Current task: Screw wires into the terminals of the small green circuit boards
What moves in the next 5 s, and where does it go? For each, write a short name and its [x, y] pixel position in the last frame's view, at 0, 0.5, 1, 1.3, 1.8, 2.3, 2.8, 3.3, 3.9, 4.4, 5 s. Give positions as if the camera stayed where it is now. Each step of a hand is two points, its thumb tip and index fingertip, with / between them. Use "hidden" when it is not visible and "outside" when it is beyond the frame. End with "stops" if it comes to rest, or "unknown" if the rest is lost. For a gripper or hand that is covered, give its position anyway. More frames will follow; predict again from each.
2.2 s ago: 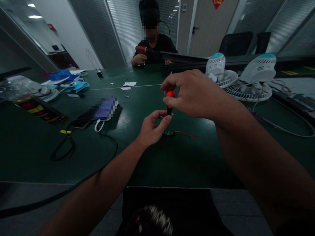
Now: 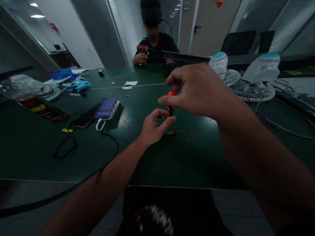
right hand: [162, 99]/[165, 90] [166, 97]/[164, 91] [169, 97]/[163, 92] [167, 97]/[161, 93] [163, 92]/[167, 87] [166, 94]/[167, 93] [169, 94]/[164, 92] [164, 93]/[163, 91] [164, 94]/[167, 90] [167, 95]/[165, 91] [165, 91]/[164, 86]

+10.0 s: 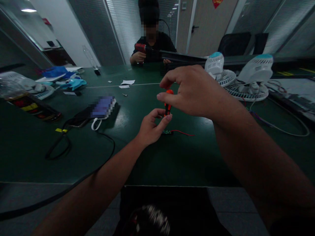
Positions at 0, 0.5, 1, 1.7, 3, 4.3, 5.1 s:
right hand: [160, 94]/[160, 93] [162, 94]/[163, 88] [166, 94]/[161, 90] [160, 94]/[165, 90] [161, 97]/[160, 88] [169, 95]/[158, 91] [162, 95]/[162, 89]

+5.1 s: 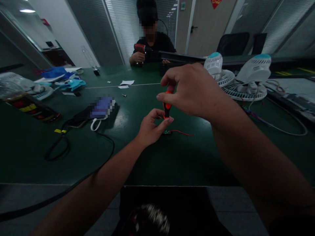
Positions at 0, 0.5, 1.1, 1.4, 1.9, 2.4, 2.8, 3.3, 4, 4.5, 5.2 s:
right hand: [160, 95]/[161, 88] [163, 95]/[158, 91] [160, 97]/[159, 94] [159, 96]/[162, 91] [161, 97]/[160, 93] [165, 96]/[158, 92] [160, 95]/[161, 90] [160, 97]/[159, 91] [167, 96]/[158, 93] [159, 95]/[161, 90] [163, 96]/[159, 93]

